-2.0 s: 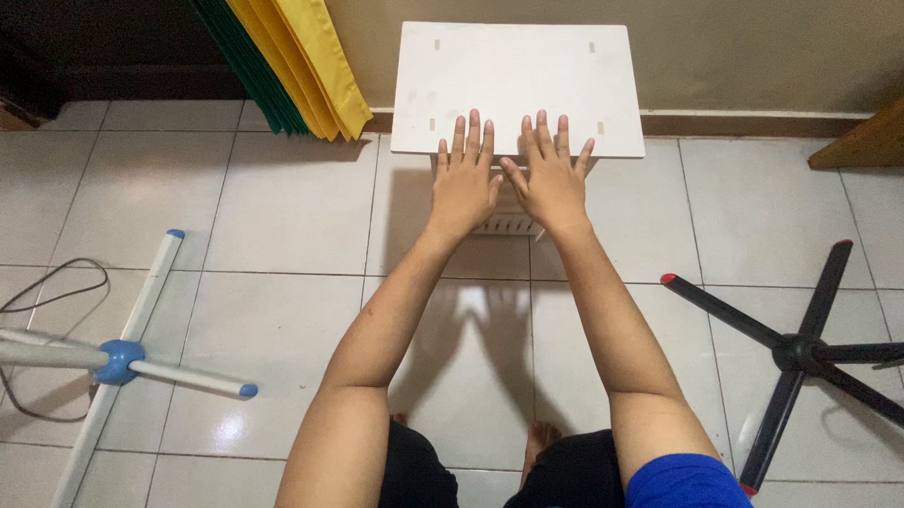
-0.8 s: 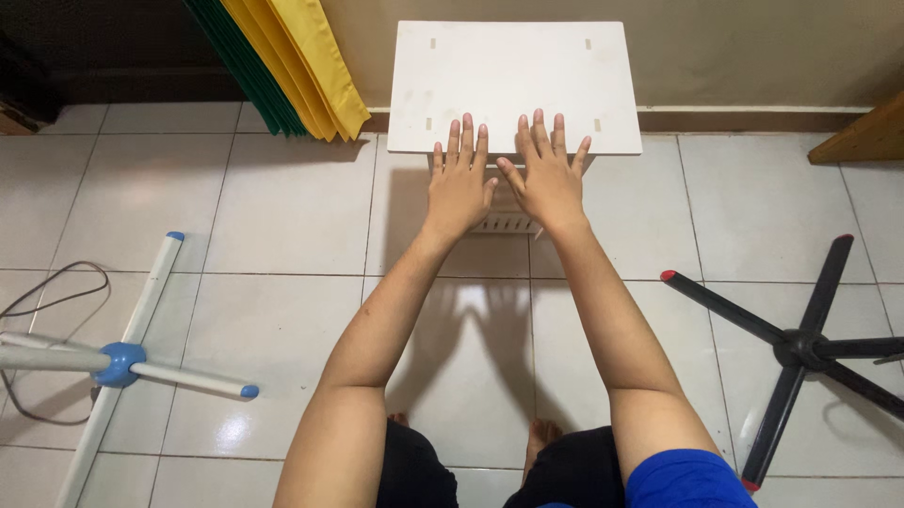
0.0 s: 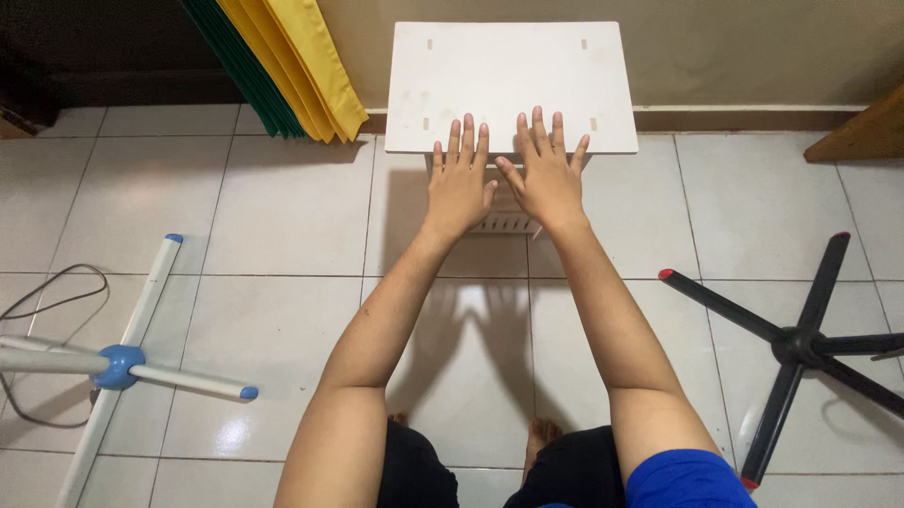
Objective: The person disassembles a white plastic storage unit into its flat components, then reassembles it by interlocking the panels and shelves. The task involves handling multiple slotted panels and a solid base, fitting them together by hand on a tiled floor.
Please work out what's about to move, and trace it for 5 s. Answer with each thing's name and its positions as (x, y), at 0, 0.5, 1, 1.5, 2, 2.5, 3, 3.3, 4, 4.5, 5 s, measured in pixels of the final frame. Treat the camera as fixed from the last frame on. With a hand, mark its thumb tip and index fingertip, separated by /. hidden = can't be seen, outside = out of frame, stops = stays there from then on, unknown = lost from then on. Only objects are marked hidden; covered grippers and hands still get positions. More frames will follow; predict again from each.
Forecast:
white plastic storage unit: (506, 212) (506, 212) (501, 187) (495, 228) (495, 253) (495, 250) (501, 242) (505, 269) (505, 277) (505, 280) (561, 285)
white top panel with four slots: (510, 86) (510, 86) (505, 83) (494, 89) (488, 127) (494, 116) (512, 137) (515, 175) (513, 184) stops
white slotted side panel with ornament: hidden hidden (430, 188) (415, 206) (417, 236) (417, 231) (423, 238) hidden hidden hidden hidden
white tabbed shelf panel: hidden hidden (485, 163) (485, 158) (485, 188) (489, 179) (498, 212) hidden hidden hidden hidden
left hand: (493, 185)/(482, 127) (445, 170)/(380, 119) (431, 157)/(424, 155) (414, 127)/(410, 140) (419, 154)/(410, 175) (418, 147)/(413, 159) (424, 205)/(413, 194) (424, 252)/(417, 247) (394, 228)/(403, 247) (394, 234)/(400, 247) (549, 278)/(557, 245)
right hand: (497, 161)/(522, 117) (568, 157)/(662, 113) (564, 162)/(571, 157) (568, 148)/(567, 156) (558, 173)/(564, 187) (567, 172)/(572, 181) (572, 228)/(587, 228) (574, 265)/(591, 252) (633, 239)/(624, 250) (628, 244)/(615, 257) (570, 290)/(583, 254)

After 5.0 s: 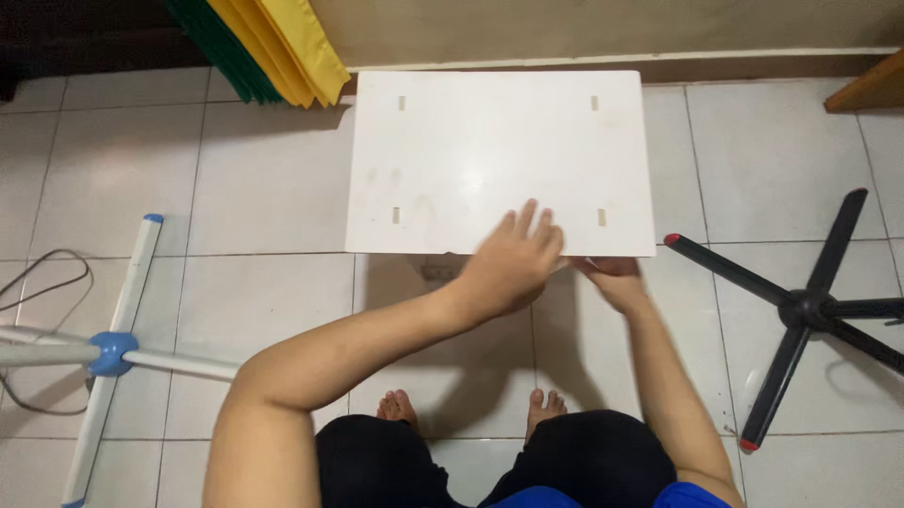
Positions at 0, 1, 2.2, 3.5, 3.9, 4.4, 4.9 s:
white plastic storage unit: (559, 264) (564, 265) (569, 199) (582, 197) (576, 188) stops
white top panel with four slots: (500, 162) (504, 166) (321, 212) (331, 231) (325, 204) stops
left hand: (545, 262)/(553, 226) (546, 239)/(552, 218) (287, 209)/(279, 207) (379, 235)/(370, 213) (397, 210)/(405, 184) (436, 220)/(421, 182) (434, 218)/(425, 188)
right hand: (571, 265)/(585, 224) (564, 231)/(574, 225) (617, 213)/(615, 210) (625, 219)/(619, 224) (617, 211)/(615, 213) (554, 223)/(586, 202) (492, 215)/(458, 198)

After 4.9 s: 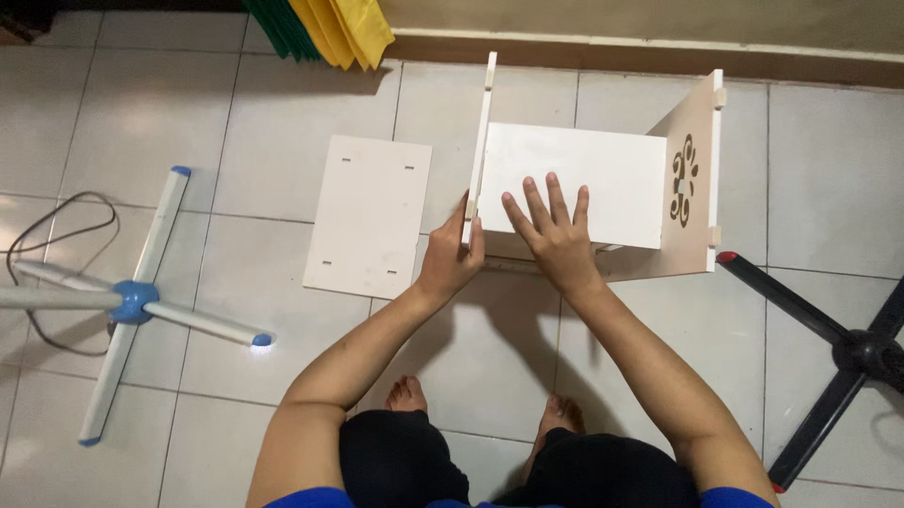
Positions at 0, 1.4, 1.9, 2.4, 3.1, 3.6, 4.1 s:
white plastic storage unit: (643, 205) (661, 206) (657, 214) (647, 214) (666, 206) (680, 201) (692, 211)
white slotted side panel with ornament: (480, 155) (484, 156) (482, 154) (485, 151) (467, 144) (441, 144) (429, 157)
white tabbed shelf panel: (573, 183) (591, 190) (580, 192) (580, 187) (591, 188) (612, 174) (631, 179)
left hand: (478, 222)/(472, 187) (501, 128)/(487, 136) (470, 130)/(480, 118) (482, 213)/(480, 194) (458, 204)/(459, 209) (432, 190)/(437, 194) (398, 179)/(379, 174)
right hand: (540, 220)/(506, 199) (504, 113)/(518, 137) (514, 137)/(525, 121) (499, 219)/(486, 185) (518, 222)/(503, 196) (540, 214)/(519, 184) (568, 198)/(548, 171)

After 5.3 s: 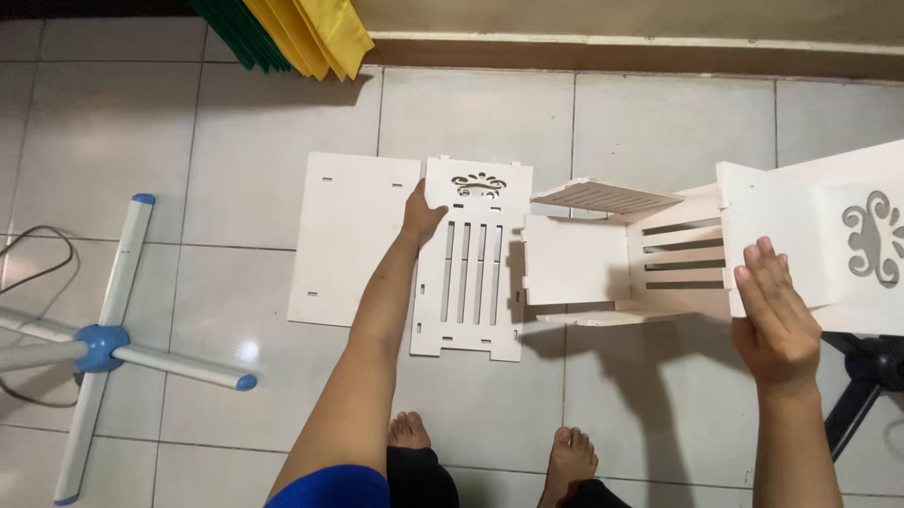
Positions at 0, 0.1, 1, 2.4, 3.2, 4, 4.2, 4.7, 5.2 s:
white plastic storage unit: (699, 254) (699, 250) (666, 258) (838, 266) (824, 265) (795, 269) (787, 266) (784, 261) (795, 274)
white slotted side panel with ornament: (472, 258) (473, 255) (483, 246) (538, 264) stops
white tabbed shelf panel: (774, 240) (775, 238) (753, 238) (702, 252) (691, 270) (681, 275) (679, 274) (676, 266) (686, 273)
left hand: (447, 207)/(426, 180) (448, 204)/(423, 174) (473, 244)/(432, 207) (643, 254)/(620, 226) (637, 280)/(615, 255) (628, 280)/(608, 259) (631, 279)/(607, 255) (621, 271)/(606, 251) (639, 279)/(616, 254)
right hand: (758, 287)/(734, 263) (753, 280)/(731, 261) (697, 279)/(679, 263) (831, 304)/(839, 298) (821, 304)/(831, 297) (804, 200)/(824, 187) (798, 205)/(817, 197) (791, 220)/(818, 191) (789, 237)/(815, 225)

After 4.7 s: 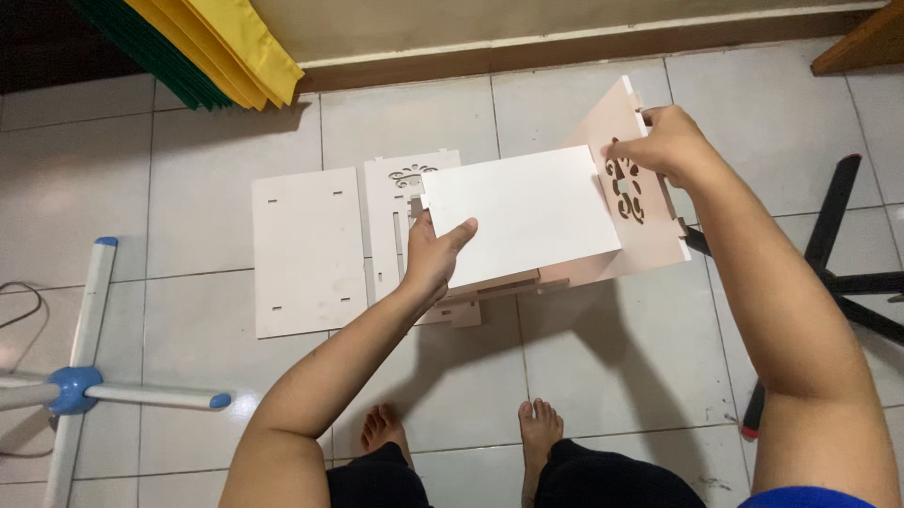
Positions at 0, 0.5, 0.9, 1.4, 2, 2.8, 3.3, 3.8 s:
white plastic storage unit: (621, 200) (632, 209) (629, 218) (622, 218) (622, 214) (611, 216) (604, 211) (617, 228)
white tabbed shelf panel: (520, 216) (528, 221) (524, 227) (519, 236) (520, 230) (509, 227) (506, 235) (419, 199)
left hand: (472, 227)/(465, 215) (488, 232)/(475, 217) (489, 238)/(480, 222) (480, 245)/(464, 225) (472, 246)/(467, 235) (465, 247)/(455, 230) (468, 258)/(456, 237) (377, 228)/(371, 216)
right hand: (613, 164)/(633, 137) (618, 178)/(636, 165) (615, 188)/(638, 172) (610, 191)/(634, 171) (655, 319)/(661, 234) (613, 255)/(620, 245) (610, 251)/(619, 241) (664, 259)/(680, 254)

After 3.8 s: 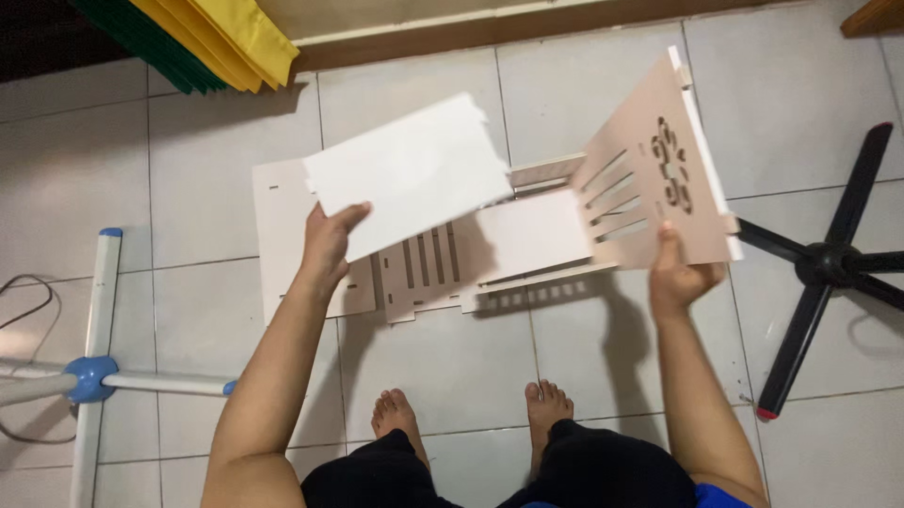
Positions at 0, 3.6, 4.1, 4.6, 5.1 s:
white top panel with four slots: (294, 243) (294, 243) (324, 251) (321, 260) (321, 260)
white tabbed shelf panel: (407, 176) (330, 133) stops
left hand: (365, 208)/(358, 194) (352, 219)/(321, 191) (354, 207)/(314, 202) (425, 229)/(395, 191) (406, 172)/(394, 150)
right hand: (671, 229)/(688, 224) (701, 232)/(711, 230) (691, 238)/(701, 242) (683, 235)/(693, 223) (686, 240)/(714, 234)

